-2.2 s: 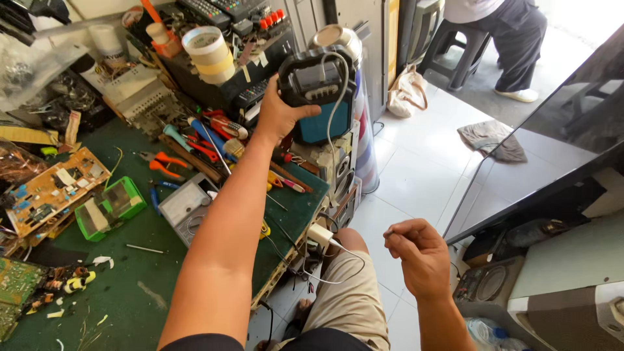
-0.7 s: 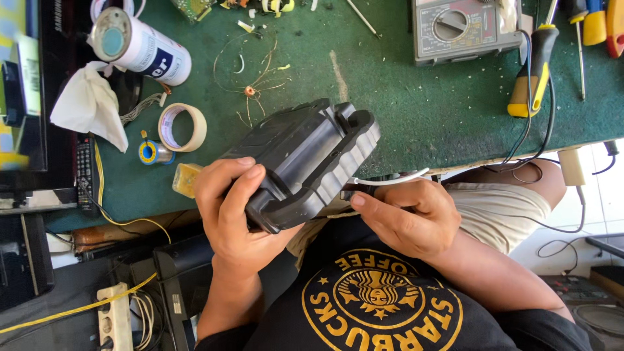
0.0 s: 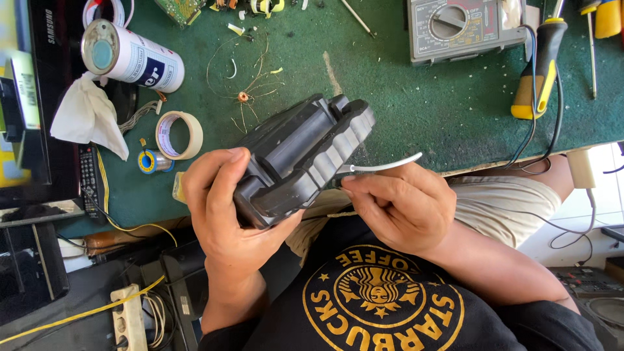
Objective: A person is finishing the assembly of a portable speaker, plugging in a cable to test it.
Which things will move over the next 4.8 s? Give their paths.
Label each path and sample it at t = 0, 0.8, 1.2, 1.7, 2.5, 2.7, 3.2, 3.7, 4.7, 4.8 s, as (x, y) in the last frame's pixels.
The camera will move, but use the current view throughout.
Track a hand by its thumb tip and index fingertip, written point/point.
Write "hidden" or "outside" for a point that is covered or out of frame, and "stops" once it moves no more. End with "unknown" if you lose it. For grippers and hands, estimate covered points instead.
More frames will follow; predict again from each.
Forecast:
black and blue portable speaker: (297, 158) (301, 147) (286, 142) (277, 141) (279, 142) (278, 143) (278, 142) (273, 145) (269, 142) (267, 142)
white charging cable: (395, 164) (415, 136) (404, 118) (395, 112) (398, 114) (397, 113) (398, 114) (361, 123) (412, 227) (413, 227)
left hand: (297, 190)/(241, 158) (314, 179)/(246, 124) (305, 176)/(220, 113) (298, 176)/(208, 116) (301, 178)/(212, 119) (300, 177)/(212, 120) (300, 177)/(212, 119) (304, 176)/(217, 113) (303, 173)/(215, 100) (303, 174)/(218, 100)
right hand: (351, 184)/(354, 179) (348, 162)/(338, 155) (346, 166)/(340, 151) (324, 165)/(313, 145) (327, 162)/(313, 150) (328, 159)/(311, 152) (324, 165)/(317, 149) (313, 156)/(312, 155) (306, 142)/(307, 137) (302, 139)/(314, 143)

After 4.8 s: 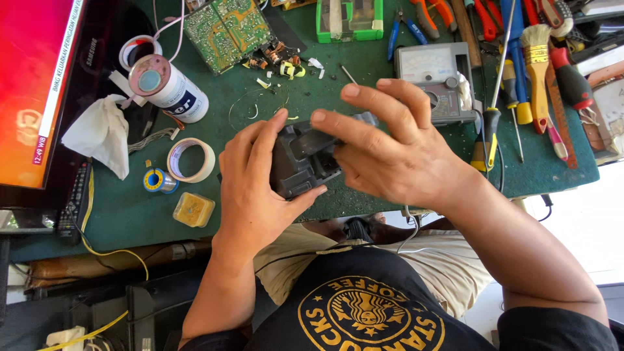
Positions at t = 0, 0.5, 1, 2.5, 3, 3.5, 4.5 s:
black and blue portable speaker: (304, 156) (307, 156) (303, 133) (337, 175) (362, 186) (396, 200) (305, 175)
white charging cable: (415, 226) (413, 223) (386, 115) (417, 214) (449, 231) (474, 256) (397, 187)
blue-handled flush cutters: (404, 32) (404, 32) (404, 32) (404, 32) (404, 32) (404, 32) (392, 46)
left hand: (323, 188)/(281, 116) (326, 188)/(283, 116) (311, 170)/(263, 90) (327, 210)/(313, 159) (351, 229)/(323, 146) (380, 238)/(367, 155) (308, 212)/(293, 131)
right hand: (345, 148)/(349, 154) (339, 155)/(309, 137) (392, 127)/(398, 125) (447, 183)/(457, 182) (415, 223)/(444, 155) (453, 226)/(477, 178) (386, 31)/(420, 19)

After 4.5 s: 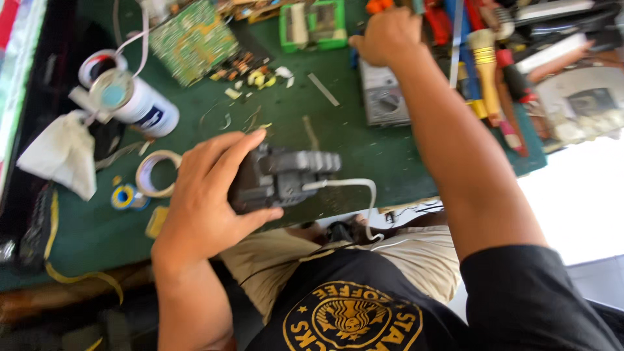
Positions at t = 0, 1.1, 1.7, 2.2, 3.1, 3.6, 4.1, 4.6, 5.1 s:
black and blue portable speaker: (275, 177) (280, 180) (321, 183) stops
white charging cable: (363, 182) (379, 202) (362, 226) stops
blue-handled flush cutters: (355, 54) hidden (391, 198) stops
left hand: (281, 213)/(260, 135) (295, 217)/(293, 135) (317, 219)/(343, 146) stops

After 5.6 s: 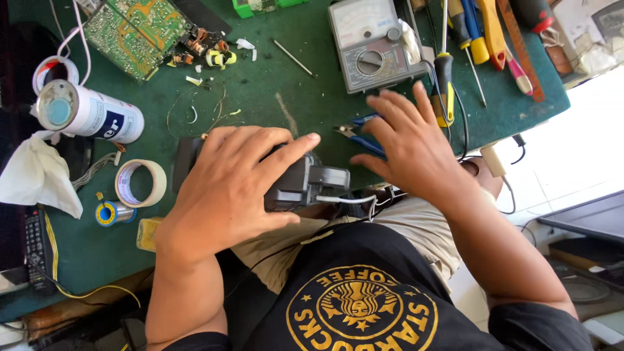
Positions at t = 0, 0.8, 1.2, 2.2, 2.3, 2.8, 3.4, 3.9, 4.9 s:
black and blue portable speaker: (285, 178) (262, 185) (274, 172) (276, 166) (281, 161) (304, 170) (301, 171) (287, 166) (287, 166)
white charging cable: (361, 200) (361, 200) (355, 203) (386, 221) (460, 220) stops
metal tweezers: (293, 58) (295, 51) (374, 220) (410, 217) (450, 219) (539, 269) (371, 199) (348, 210) (338, 211)
left hand: (294, 220)/(312, 140) (288, 229)/(307, 152) (298, 223)/(319, 135) (313, 196)/(333, 113) (318, 179)/(331, 103) (355, 167)/(351, 134) (335, 216)/(306, 174) (334, 264)/(317, 272) (347, 259)/(326, 270)
right hand: (355, 154)/(370, 130) (327, 56)/(324, 61) (355, 204)/(357, 202) (398, 214)/(407, 205) (441, 222)/(457, 220) (601, 267)/(537, 230) (372, 195)/(374, 192) (354, 206)/(360, 205) (342, 206)/(347, 213)

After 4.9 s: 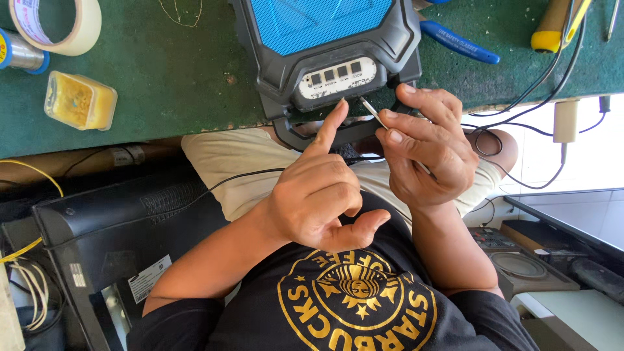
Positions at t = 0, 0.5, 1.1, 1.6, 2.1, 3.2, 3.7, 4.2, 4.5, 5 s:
metal tweezers: (395, 135) (379, 134) (394, 138) (395, 131) (397, 139) (396, 136) outside outside outside outside
left hand: (385, 209)/(343, 215) (377, 206)/(334, 212) (378, 210)/(335, 215) (374, 210)/(322, 211) (364, 206)/(317, 206) (370, 207)/(321, 207) (330, 164)/(304, 160) (320, 138)/(319, 128) (344, 170)/(331, 150) (273, 70)/(333, 44)
right hand: (383, 131)/(391, 142) (379, 134)/(386, 148) (387, 132)/(398, 147) (389, 129)/(404, 147) (388, 138)/(404, 150) (384, 133)/(402, 149) outside outside outside (453, 229)/(447, 228)

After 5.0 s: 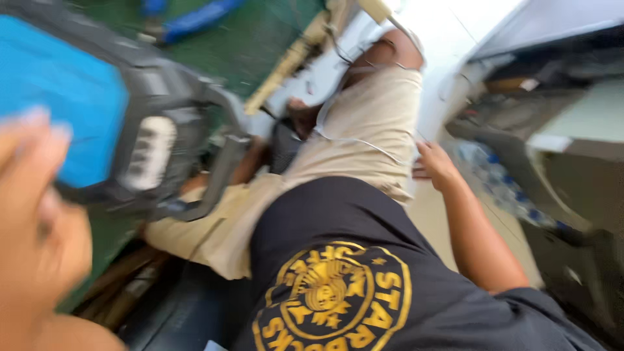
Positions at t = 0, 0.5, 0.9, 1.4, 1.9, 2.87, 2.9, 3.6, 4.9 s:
black and blue portable speaker: (97, 122) (97, 122) (97, 127) outside outside outside outside (3, 178) outside
white charging cable: (336, 107) (417, 168) (396, 166) (286, 87) (95, 97) (109, 125) (110, 124) (182, 123) (50, 176)
left hand: (49, 201)/(73, 148) (178, 132)/(203, 42) (171, 96)/(195, 100) outside outside outside outside (89, 246)/outside (113, 246)/outside
right hand: (419, 146)/(416, 148) (508, 92)/(505, 92) (464, 97)/(433, 53) (293, 105)/(293, 85) (56, 140)/(66, 126) (87, 164)/(94, 154) (85, 164)/(90, 152) (148, 152)/(131, 136) outside

